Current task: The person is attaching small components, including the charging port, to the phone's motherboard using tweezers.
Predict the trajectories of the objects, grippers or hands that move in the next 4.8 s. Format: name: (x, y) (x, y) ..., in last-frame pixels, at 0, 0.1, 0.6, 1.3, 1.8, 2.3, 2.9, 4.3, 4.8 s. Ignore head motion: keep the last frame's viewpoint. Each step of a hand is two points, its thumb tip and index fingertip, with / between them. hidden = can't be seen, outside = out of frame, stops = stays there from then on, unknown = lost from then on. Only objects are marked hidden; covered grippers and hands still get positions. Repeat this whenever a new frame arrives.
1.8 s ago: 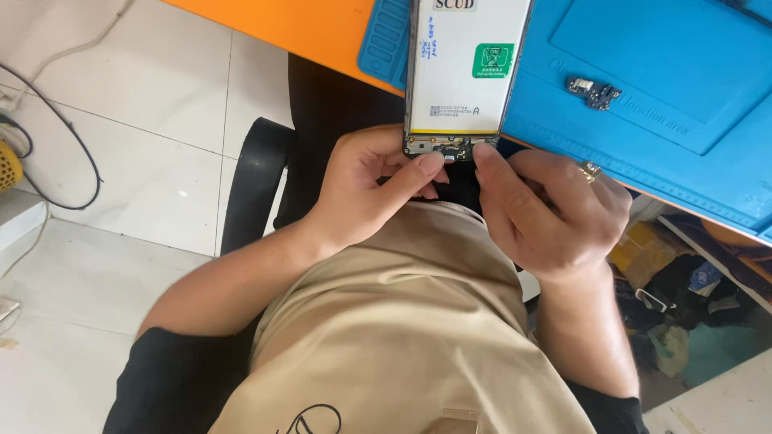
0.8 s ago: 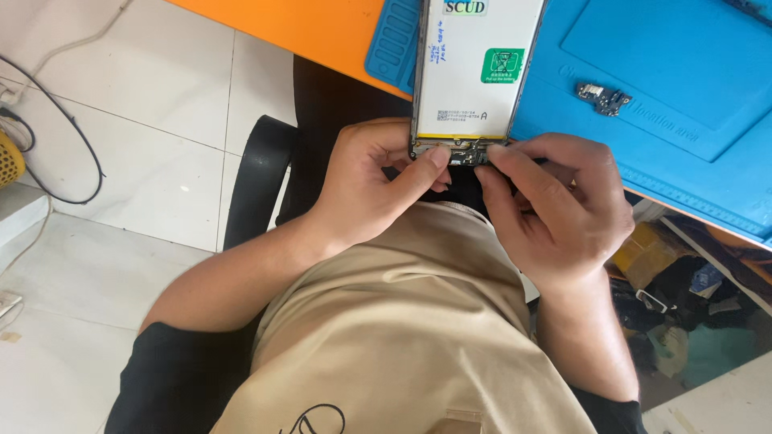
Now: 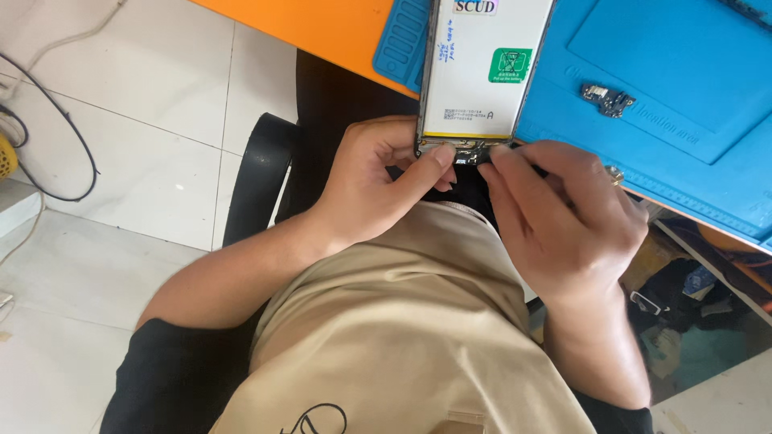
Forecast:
left hand: (449, 151)/(458, 167) (461, 159)/(470, 140) (463, 150)/(471, 146) (461, 149)/(459, 155) (445, 160)/(456, 155) (445, 148)/(435, 172) (421, 143)/(420, 185) (441, 156)/(439, 168) (441, 156)/(444, 167)

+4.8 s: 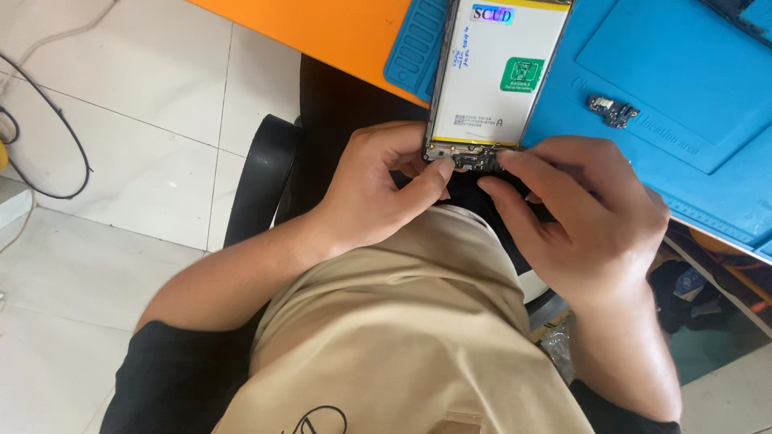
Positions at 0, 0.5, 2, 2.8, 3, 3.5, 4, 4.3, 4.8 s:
opened smartphone with white battery: (499, 45) (500, 45) (500, 46) (501, 44) (501, 44) (500, 44) (500, 45) (502, 47) (554, 56)
small black charging port board: (476, 162) (474, 160) (475, 161) (482, 159) (482, 160) (481, 159) (482, 160) (485, 162) (565, 200)
left hand: (449, 163)/(451, 174) (450, 162)/(443, 177) (450, 163)/(457, 168) (473, 157)/(473, 154) (472, 157)/(461, 166) (473, 159)/(475, 147) (474, 158)/(468, 161) (474, 168)/(477, 160) (519, 271)/(475, 209)
right hand: (495, 168)/(510, 160) (506, 159)/(510, 156) (486, 167)/(502, 164) (495, 159)/(496, 159) (503, 158)/(493, 159) (496, 154)/(498, 161) (489, 165)/(497, 160) (499, 171)/(499, 167) (613, 186)/(604, 162)

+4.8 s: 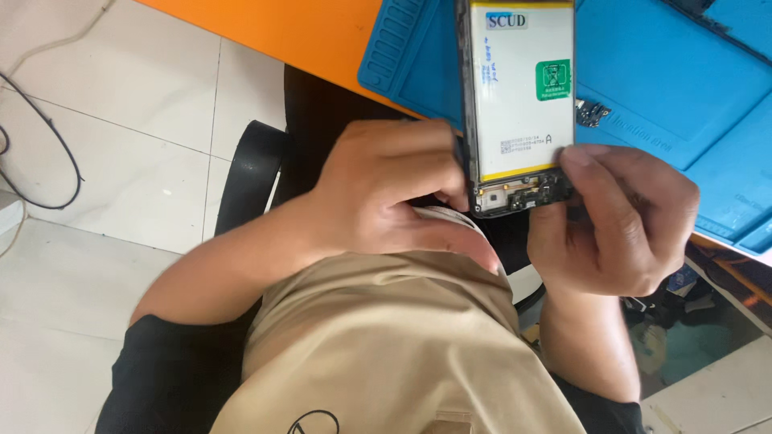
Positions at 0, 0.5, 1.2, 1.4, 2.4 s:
opened smartphone with white battery: (520, 54) (572, 108) (543, 240) (546, 251) (574, 167)
small black charging port board: (537, 195) (635, 226) (632, 319) (630, 323) (560, 222)
left hand: (491, 266)/(449, 206) (636, 136)/(616, 126) (664, 316)/(629, 273) (666, 320)/(638, 280) (628, 209)/(609, 198)
right hand: (586, 181)/(574, 158) (656, 189)/(737, 197) (674, 277)/(663, 280) (652, 297)/(659, 284) (606, 232)/(609, 210)

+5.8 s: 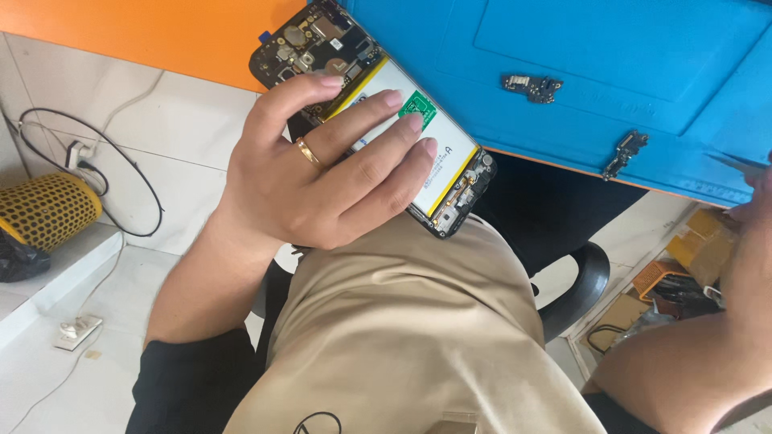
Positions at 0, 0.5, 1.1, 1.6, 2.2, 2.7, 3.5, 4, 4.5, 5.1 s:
opened smartphone with white battery: (372, 118) (391, 127) (395, 160) (395, 164) (394, 167) (386, 171) (416, 202) (398, 122) (386, 110) (343, 112)
small black charging port board: (624, 156) (624, 156) (624, 156) (624, 156) (624, 156) (624, 156) (624, 156) (624, 156) (623, 154) (457, 281)
metal tweezers: (748, 169) (650, 251) (649, 295) (651, 298) (710, 244) hidden hidden hidden hidden hidden
left hand: (420, 144)/(422, 147) (433, 155)/(439, 155) (427, 220)/(448, 205) (426, 225)/(446, 208) (416, 228)/(439, 213) (421, 262)/(436, 239) (459, 288)/(482, 266) (427, 165)/(438, 177) (401, 141)/(411, 149) (363, 195)/(357, 185)
right hand: (761, 176)/(725, 162) (632, 244)/(600, 222) (632, 305)/(605, 273) (628, 302)/(599, 273) (741, 313)/(687, 263) unknown

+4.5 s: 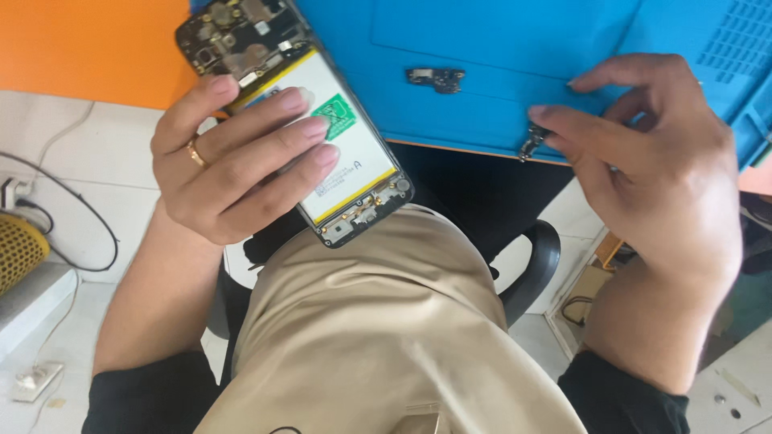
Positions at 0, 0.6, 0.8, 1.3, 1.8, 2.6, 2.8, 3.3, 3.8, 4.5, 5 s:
opened smartphone with white battery: (296, 115) (251, 120) (241, 120) (244, 126) (233, 128) (238, 128) (236, 129) (236, 125) (240, 124) (247, 140) (358, 122)
small black charging port board: (534, 136) (402, 273) (381, 263) (382, 269) (354, 254) (354, 236) (356, 237) (346, 237) (349, 235) (318, 262) (388, 266)
left hand: (316, 143)/(327, 150) (285, 201)/(275, 192) (303, 247)/(273, 244) (305, 238)/(287, 220) (290, 232)/(281, 217) (290, 236)/(287, 215) (291, 234)/(285, 216) (293, 238)/(286, 215) (294, 233)/(293, 214) (305, 245)/(293, 228) (372, 233)/(307, 242)
right hand: (566, 116)/(545, 115) (407, 264)/(411, 238) (381, 257)/(391, 231) (371, 265)/(390, 238) (350, 252)/(363, 227) (376, 260)/(370, 218) (387, 274)/(365, 222) (361, 250)/(356, 209) (366, 222)/(358, 217) (383, 240)/(395, 191) (405, 285)/(396, 229)

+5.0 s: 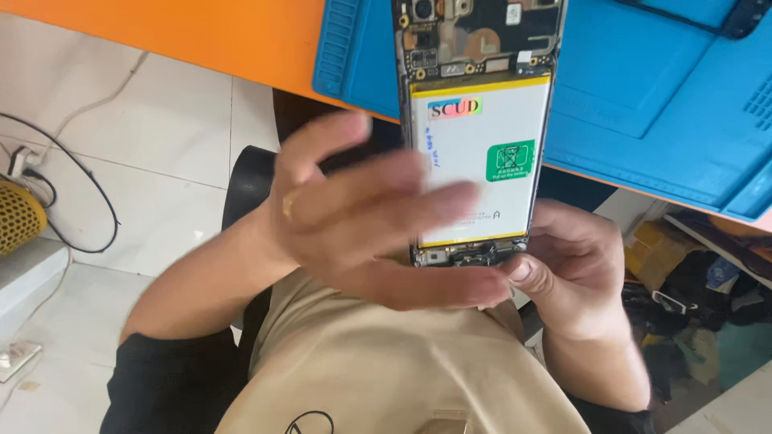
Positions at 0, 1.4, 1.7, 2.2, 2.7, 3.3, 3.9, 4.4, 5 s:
opened smartphone with white battery: (478, 123) (556, 139) (553, 142) (563, 135) (589, 162) (615, 178) (662, 190) (667, 243) (662, 236)
small black charging port board: (479, 257) (501, 258) (500, 256) (508, 256) (510, 263) hidden hidden hidden hidden
left hand: (481, 222)/(452, 215) (485, 274)/(481, 154) (488, 268)/(479, 154) (496, 266)/(478, 146) (501, 267)/(497, 175) (506, 271)/(522, 203) (525, 284)/(554, 236) (600, 363)/(593, 293) (608, 364)/(597, 283)
right hand: (511, 271)/(490, 224) (508, 272)/(516, 243) (514, 263)/(518, 231) (523, 260)/(522, 217) (525, 257)/(518, 231) (535, 273)/(527, 238) (558, 284)/(529, 260) (577, 315)/(523, 259) (576, 324)/(529, 259)

